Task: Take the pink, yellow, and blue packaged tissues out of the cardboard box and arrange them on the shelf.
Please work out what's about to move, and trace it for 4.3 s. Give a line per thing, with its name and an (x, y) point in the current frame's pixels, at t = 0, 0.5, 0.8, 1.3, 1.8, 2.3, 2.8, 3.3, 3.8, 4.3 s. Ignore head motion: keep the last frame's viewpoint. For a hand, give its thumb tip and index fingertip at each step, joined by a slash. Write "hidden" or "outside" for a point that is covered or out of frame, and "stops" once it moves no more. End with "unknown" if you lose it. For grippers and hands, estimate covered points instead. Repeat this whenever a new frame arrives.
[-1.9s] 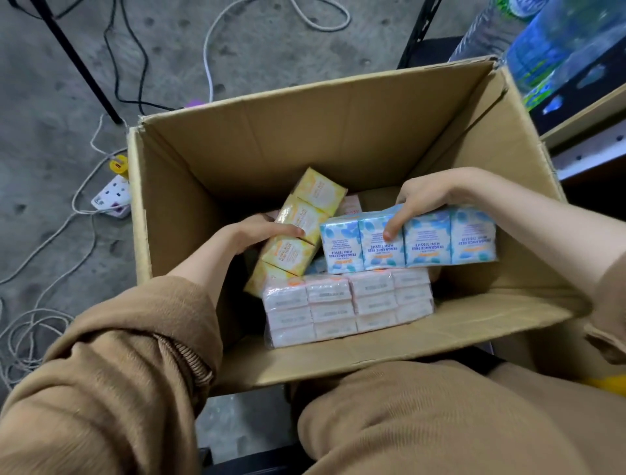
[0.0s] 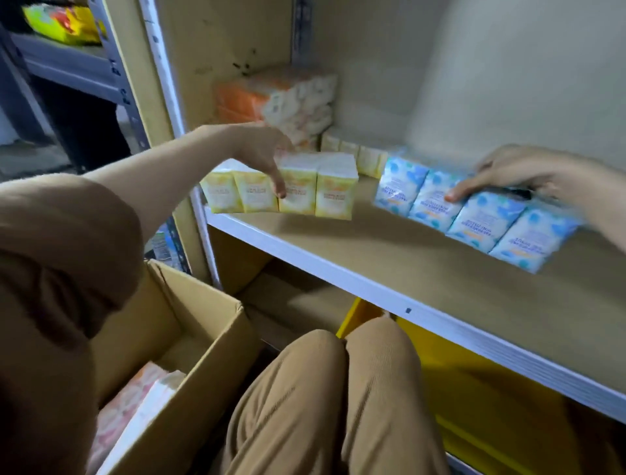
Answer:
yellow tissue multipack: hidden (363, 193) (363, 196) (358, 194) (359, 194) (361, 195) (360, 194) (359, 193) (357, 174) (353, 160)
blue tissue multipack: (469, 213) (513, 241) (496, 241) (499, 240) (501, 233) (492, 179) (495, 227) (496, 228) (474, 203) (445, 184)
right hand: (444, 201)/(461, 199) (484, 243)/(500, 225) (471, 250)/(485, 226) (426, 227)/(418, 219) (454, 195)/(441, 196) (538, 147)/(549, 136) (566, 268)/(567, 262) (472, 232)/(478, 207) (462, 209)/(453, 190) (439, 192)/(429, 176)

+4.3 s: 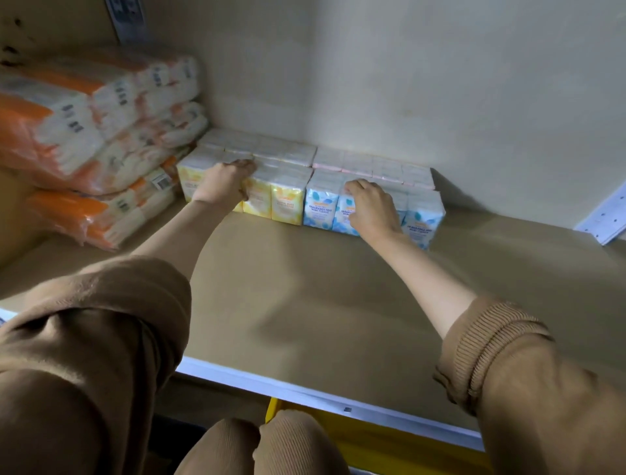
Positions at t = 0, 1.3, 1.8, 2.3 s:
yellow tissue multipack: (245, 186) (217, 238) hidden hidden
blue tissue multipack: (372, 209) (293, 261) hidden hidden
left hand: (241, 196)/(252, 161) outside outside outside
right hand: (365, 209)/(350, 187) (46, 387)/(46, 361) outside outside

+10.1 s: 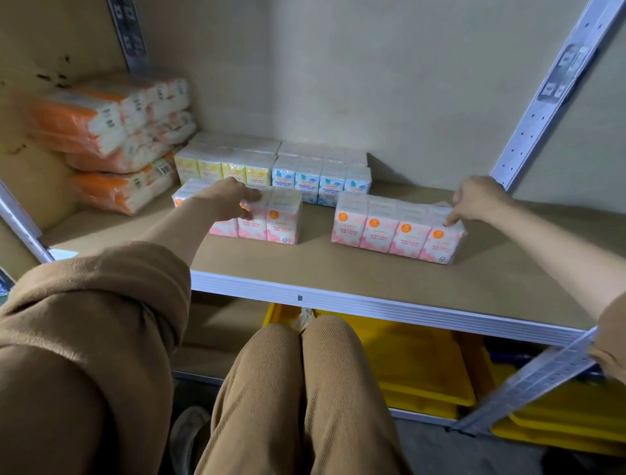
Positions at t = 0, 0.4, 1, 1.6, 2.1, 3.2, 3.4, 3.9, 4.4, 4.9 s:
pink tissue multipack: (239, 212) (239, 210) (219, 193) (211, 188) stops
pink tissue multipack: (398, 228) (394, 225) (331, 205) (320, 198) (320, 204) (320, 204) (320, 204) (317, 202) (310, 200) (310, 200)
left hand: (249, 216)/(257, 190) (237, 219)/(244, 188) (214, 200)/(222, 175) (207, 193)/(215, 167) (238, 153)/(239, 146) (239, 161)/(239, 160) (234, 183)/(234, 169) (213, 191)/(228, 169) (214, 191)/(227, 170) (186, 220)/(195, 203)
right hand: (442, 229)/(458, 215) (379, 228)/(381, 210) (322, 203)/(317, 189) (305, 200)/(304, 185) (306, 165)/(311, 160) (301, 168)/(303, 164) (286, 193)/(293, 179) (297, 202)/(287, 179) (285, 200)/(285, 177) (227, 219)/(223, 204)

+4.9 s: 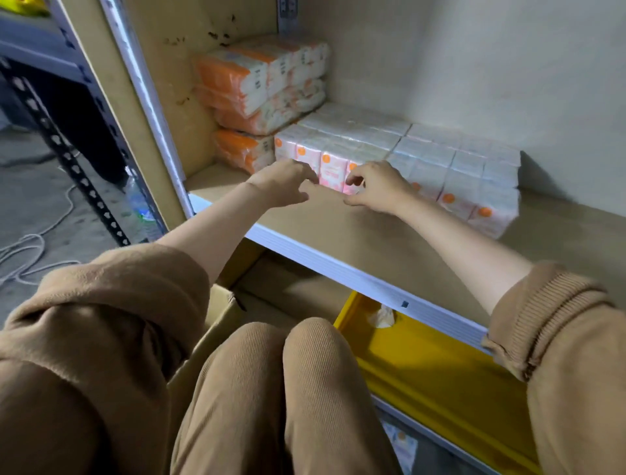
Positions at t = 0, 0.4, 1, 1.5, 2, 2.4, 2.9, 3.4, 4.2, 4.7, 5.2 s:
blue tissue multipack: hidden (136, 418) (136, 418) (136, 418) (137, 426) (110, 411) (115, 411) (102, 414) (106, 416) (107, 417) (98, 421)
yellow tissue multipack: hidden hidden (188, 379) (188, 379) (194, 382) (174, 387) (192, 392) (197, 395) (197, 387) (196, 388) (165, 352)
left hand: (307, 191)/(317, 175) (193, 254)/(203, 237) (73, 394)/(86, 376) (131, 429)/(130, 427) (149, 442)/(145, 449) (117, 425)/(108, 426) (135, 425)/(115, 418) (131, 419)/(96, 423) (132, 420)/(98, 424) (132, 421)/(100, 423) (119, 424)/(103, 426)
right hand: (347, 199)/(346, 182) (212, 250)/(210, 233) (147, 351)/(146, 339) (172, 349)/(169, 359) (174, 386)/(189, 373) (181, 388)/(181, 371) (196, 387)/(187, 375) (197, 393)/(192, 381) (191, 386)/(167, 378) (211, 396)/(179, 392) (165, 355)/(168, 355)

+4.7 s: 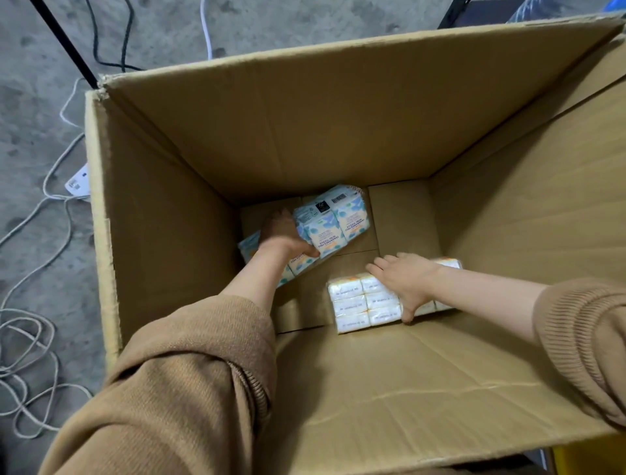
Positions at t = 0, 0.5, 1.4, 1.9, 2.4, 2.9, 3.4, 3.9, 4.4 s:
blue tissue multipack: (305, 234) (302, 240) (565, 322) hidden hidden hidden hidden hidden hidden
yellow tissue multipack: (395, 295) (443, 265) hidden hidden hidden hidden hidden hidden hidden
left hand: (316, 253)/(289, 216) (312, 259)/(294, 232) (485, 359)/(497, 233) unknown
right hand: (401, 319)/(368, 265) (438, 267)/(422, 249) unknown

